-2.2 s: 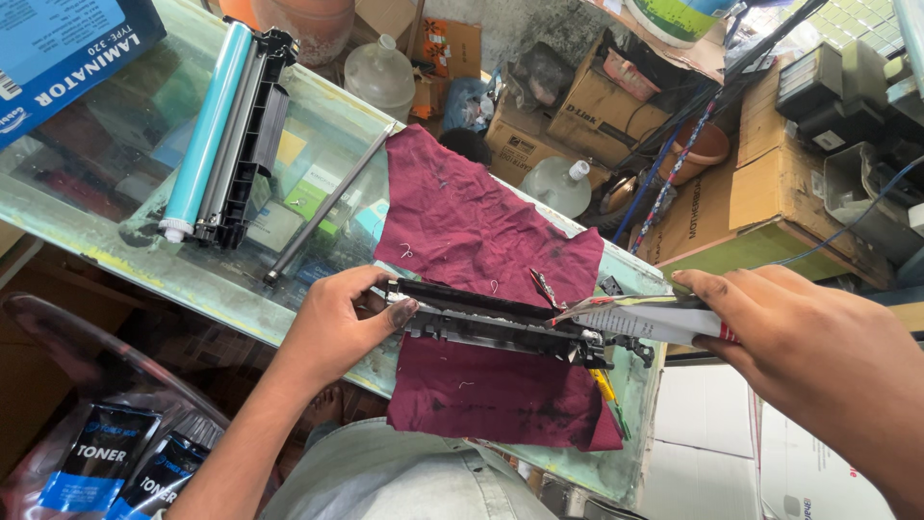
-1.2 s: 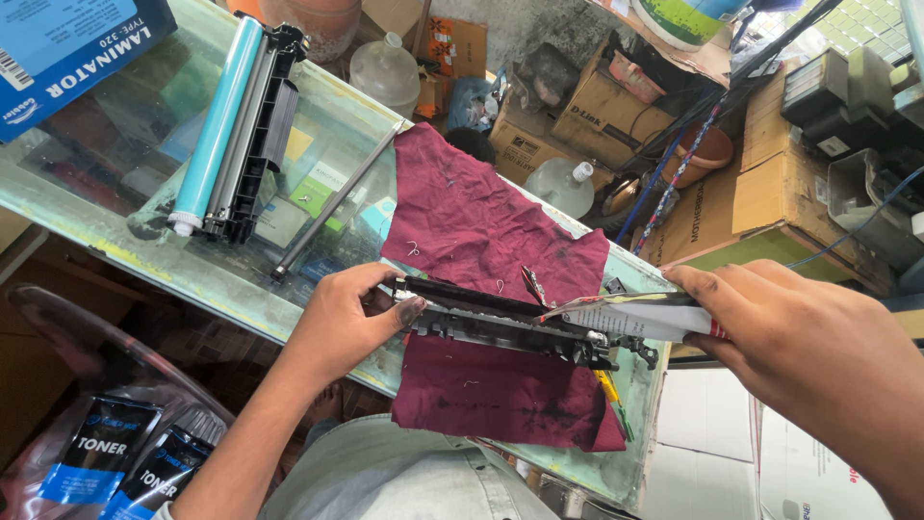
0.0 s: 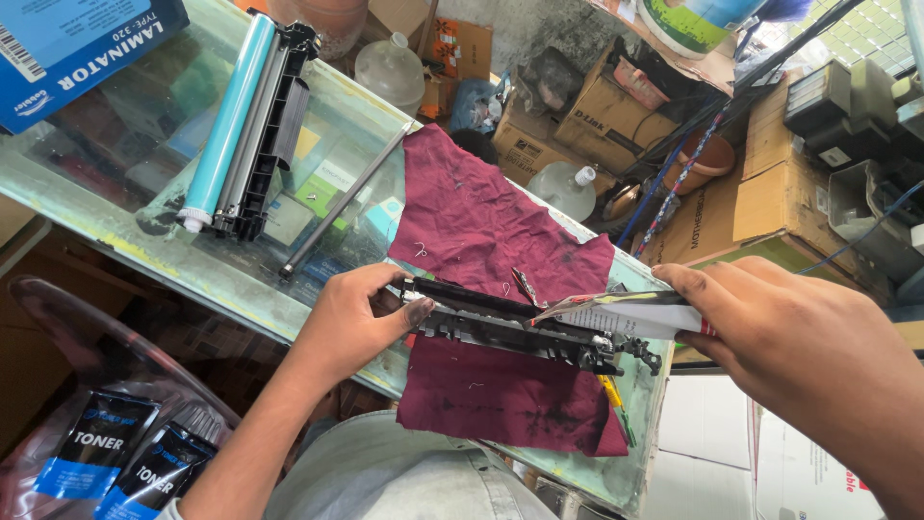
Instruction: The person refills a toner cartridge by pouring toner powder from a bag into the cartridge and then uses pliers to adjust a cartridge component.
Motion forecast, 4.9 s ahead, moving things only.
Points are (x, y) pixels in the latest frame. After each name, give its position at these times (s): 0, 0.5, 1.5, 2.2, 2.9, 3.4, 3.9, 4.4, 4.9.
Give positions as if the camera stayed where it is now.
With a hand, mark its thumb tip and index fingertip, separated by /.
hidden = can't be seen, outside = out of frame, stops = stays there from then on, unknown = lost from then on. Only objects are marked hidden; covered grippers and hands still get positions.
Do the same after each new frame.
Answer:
toner powder bag: (628, 313) (621, 310) (601, 308) (585, 307) (572, 303) (557, 299) (542, 295) (533, 292) (510, 287)
right hand: (693, 337)/(673, 271) (691, 333)/(666, 272) (666, 329)/(647, 266) (654, 322)/(629, 263) (647, 323)/(616, 258) (640, 306)/(600, 249) (615, 311)/(586, 247) (623, 299)/(580, 240) (607, 289)/(551, 230)

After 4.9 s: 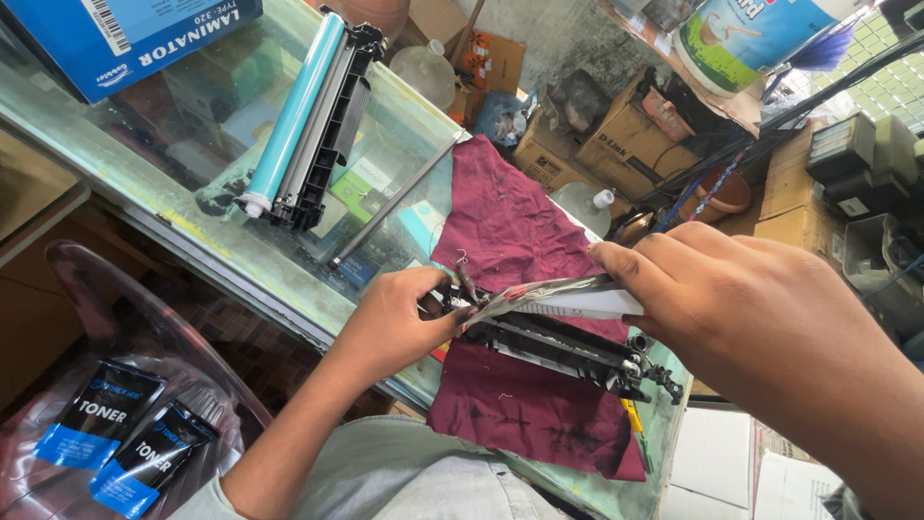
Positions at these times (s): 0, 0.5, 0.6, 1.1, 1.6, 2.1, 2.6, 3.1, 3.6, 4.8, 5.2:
toner powder bag: (563, 299) (547, 292) (546, 292) (567, 301) (587, 309) (600, 313) (609, 317) (615, 320) (622, 324) (632, 326) (639, 328)
right hand: (661, 310)/(610, 248) (643, 305)/(599, 244) (643, 303)/(597, 243) (653, 310)/(613, 254) (683, 327)/(639, 263) (677, 333)/(651, 276) (694, 338)/(660, 276) (690, 337)/(670, 282) (697, 345)/(670, 282) (701, 348)/(679, 284) (710, 353)/(682, 284)

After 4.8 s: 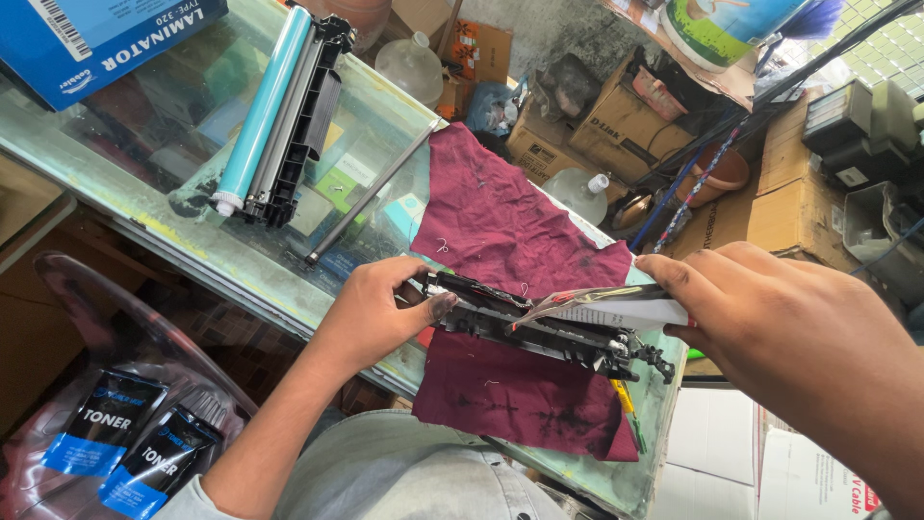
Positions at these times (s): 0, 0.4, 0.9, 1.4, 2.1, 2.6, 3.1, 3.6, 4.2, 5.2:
toner powder bag: (612, 308) (619, 309) (625, 313) (632, 314) (641, 317) (647, 319) (655, 322) (659, 323) (665, 325) (675, 328)
right hand: (682, 326)/(657, 263) (691, 331)/(660, 262) (695, 335)/(669, 268) (701, 337)/(673, 267) (709, 345)/(677, 268) (712, 345)/(685, 275) (717, 346)/(690, 276) (718, 348)/(698, 279) (723, 354)/(705, 282) (733, 359)/(712, 284)

